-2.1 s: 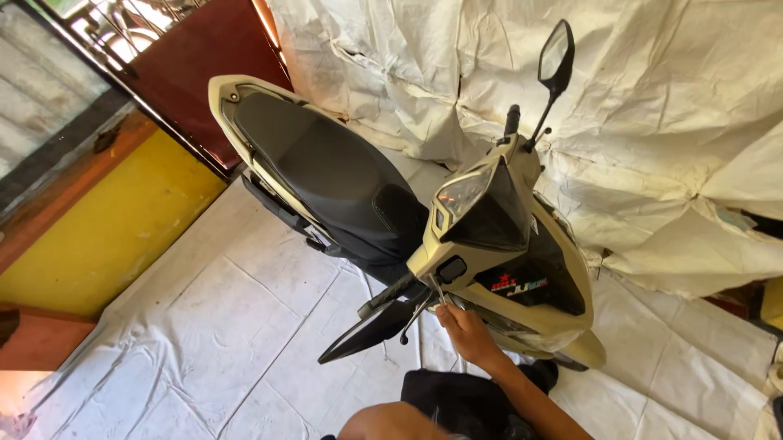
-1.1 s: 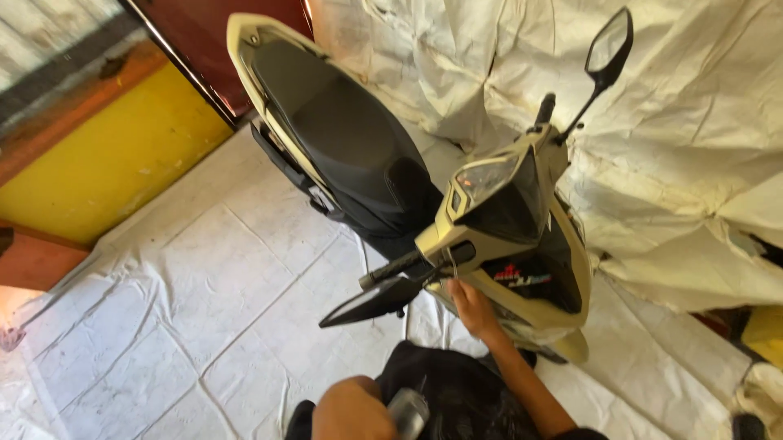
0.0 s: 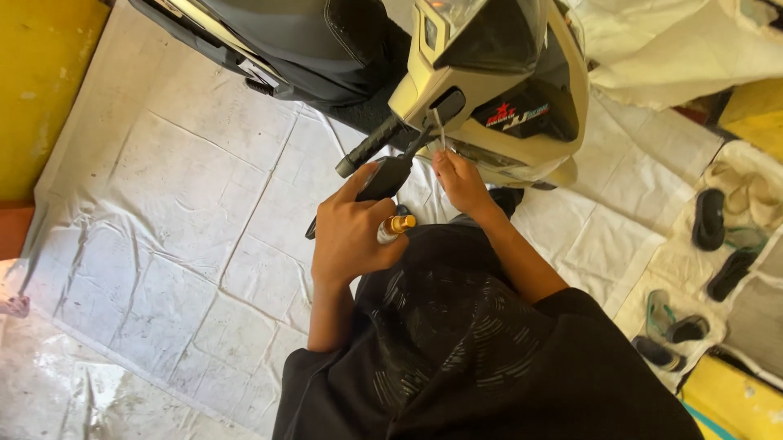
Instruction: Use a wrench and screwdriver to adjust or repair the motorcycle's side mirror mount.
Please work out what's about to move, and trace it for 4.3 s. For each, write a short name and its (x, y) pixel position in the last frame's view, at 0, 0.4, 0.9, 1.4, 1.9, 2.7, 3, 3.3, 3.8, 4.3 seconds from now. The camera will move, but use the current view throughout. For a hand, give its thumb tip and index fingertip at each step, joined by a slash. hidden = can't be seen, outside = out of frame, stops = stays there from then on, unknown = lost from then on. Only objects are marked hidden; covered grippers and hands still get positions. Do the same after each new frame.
small toothbrush-like brush: (442, 136) (438, 143) (435, 147) (443, 142) (427, 166) (427, 161) (425, 165) (423, 163) (420, 161) (442, 145)
small spray bottle with gold cap: (393, 229) (403, 227) (391, 227) (380, 226) (387, 222) (391, 220) (388, 220) (374, 221) (387, 219) (384, 226)
left hand: (400, 230)/(384, 225) (407, 225)/(394, 217) (403, 225)/(389, 220) (401, 220)/(390, 223) (413, 209)/(400, 216) (422, 203)/(406, 206) (419, 202)/(403, 204) (406, 205)/(390, 208) (401, 209)/(393, 212) (400, 211)/(389, 218)
right hand: (433, 163)/(436, 180) (435, 159)/(440, 181) (437, 157)/(444, 182) (438, 162)/(447, 189) (429, 174)/(445, 200) (428, 179)/(441, 196) (433, 176)/(446, 195) (430, 172)/(445, 194) (428, 171)/(430, 194) (451, 169)/(443, 179)

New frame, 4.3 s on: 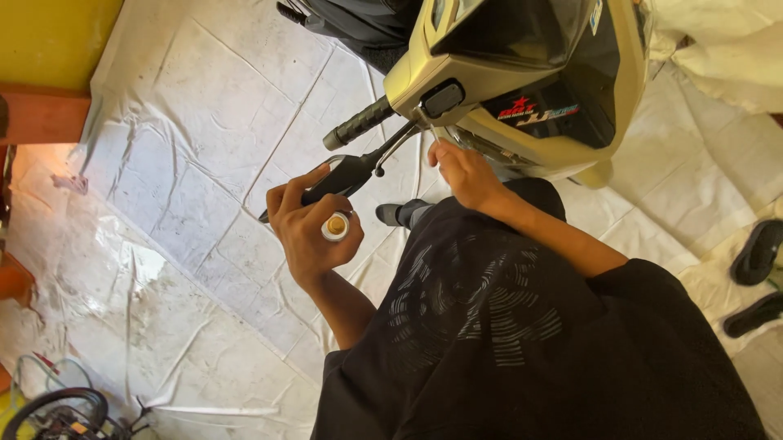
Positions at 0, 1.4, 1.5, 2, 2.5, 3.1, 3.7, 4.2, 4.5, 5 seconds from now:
small toothbrush-like brush: (433, 132) (410, 143) (428, 134) (420, 142) (395, 159) (419, 140) (402, 157) (423, 139) stops
right hand: (438, 160)/(431, 169) (421, 157)/(417, 176) (429, 155)/(422, 174) (425, 165)/(413, 180) (406, 171)/(405, 186) (421, 156)/(416, 181) (406, 168)/(409, 194) (414, 159)/(412, 185) (417, 155)/(415, 179) (415, 165)/(417, 188)

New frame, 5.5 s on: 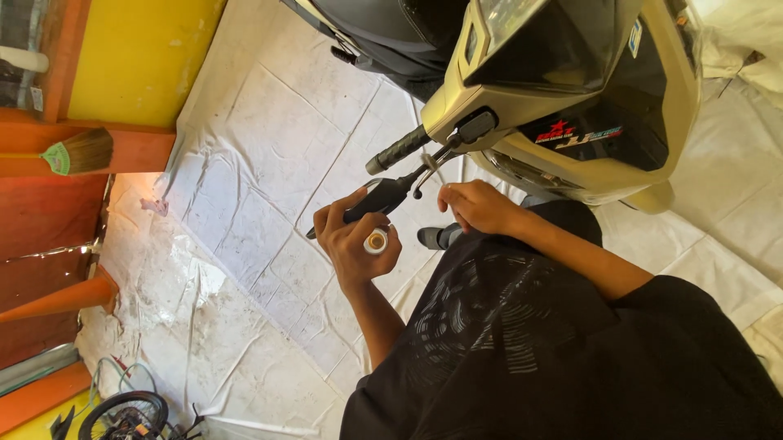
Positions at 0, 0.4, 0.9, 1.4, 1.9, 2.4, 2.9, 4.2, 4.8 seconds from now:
small toothbrush-like brush: (440, 177) (436, 182) (463, 158) (462, 161) (435, 179) (463, 162) (448, 170) (441, 169) (454, 161)
left hand: (391, 227)/(384, 231) (392, 229)/(384, 232) (391, 229)/(383, 232) (391, 227)/(384, 231) (391, 226)/(383, 230) (392, 228)/(383, 231) (388, 227)/(383, 231) (394, 222)/(388, 197) (387, 220)/(385, 193)
right hand: (448, 187)/(447, 210) (445, 189)/(447, 210) (461, 167)/(455, 196) (457, 177)/(454, 203) (443, 189)/(444, 213) (459, 174)/(456, 201) (453, 194)/(449, 212) (450, 179)/(454, 202) (455, 175)/(449, 197)

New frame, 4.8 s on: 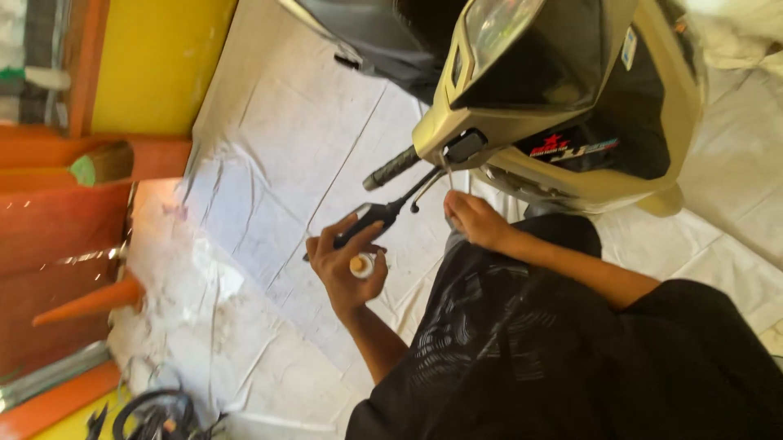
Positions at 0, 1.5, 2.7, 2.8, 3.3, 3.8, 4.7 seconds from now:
small toothbrush-like brush: (449, 181) (447, 193) (441, 197) (449, 182) (458, 180) (452, 187) (454, 185)
small spray bottle with gold cap: (361, 264) (372, 289) (368, 284) (370, 282) (373, 282) (376, 283) (361, 289)
left hand: (381, 254)/(378, 228) (382, 284)/(373, 274) (379, 280)/(371, 271) (380, 279)/(371, 269) (382, 279)/(370, 271) (385, 281)/(371, 271) (376, 290)/(366, 282)
right hand: (450, 195)/(447, 217) (443, 214)/(435, 220) (437, 214)/(440, 223) (445, 202)/(442, 211) (447, 202)/(443, 211) (444, 212)/(448, 220) (452, 207)/(454, 213)

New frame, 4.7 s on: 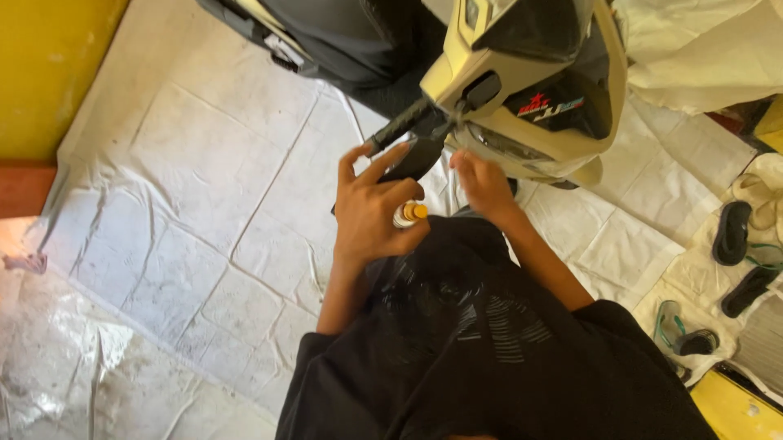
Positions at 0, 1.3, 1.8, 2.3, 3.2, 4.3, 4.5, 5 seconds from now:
small toothbrush-like brush: (460, 138) (462, 145) (478, 128) (493, 116) (509, 105) (485, 136) (507, 125) (487, 128)
small spray bottle with gold cap: (409, 214) (440, 205) (446, 177) (457, 172) (444, 179) (416, 171) hidden hidden
left hand: (426, 213)/(416, 204) (440, 193)/(454, 209) (445, 162)/(456, 178) (445, 147)/(461, 163) (436, 157)/(449, 174) (424, 167)/(417, 170) (424, 170)/(414, 170) (419, 172)/(415, 164)
right hand: (462, 157)/(457, 171) (457, 162)/(459, 181) (482, 148)/(486, 165) (509, 127)/(509, 139) (532, 120)/(518, 121) (502, 153)/(492, 146) (514, 148)/(503, 139) (498, 146)/(491, 140)

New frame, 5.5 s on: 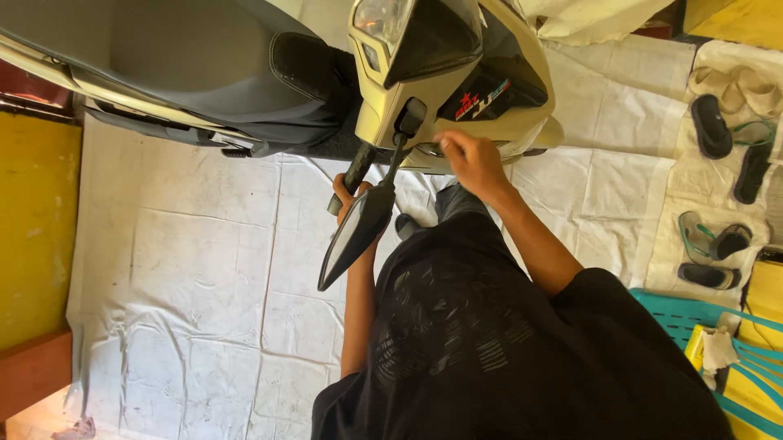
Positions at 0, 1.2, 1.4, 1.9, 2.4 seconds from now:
small toothbrush-like brush: (428, 132) (430, 113) (417, 131) (432, 111) (425, 131)
left hand: (388, 197)/(379, 189) (388, 198)/(371, 185) (387, 197)/(369, 184) (388, 189)/(362, 177) (383, 187)/(371, 179)
right hand: (443, 146)/(436, 141) (443, 132)/(434, 128) (437, 142)/(430, 137) (447, 126)/(440, 123) (447, 136)/(437, 135)

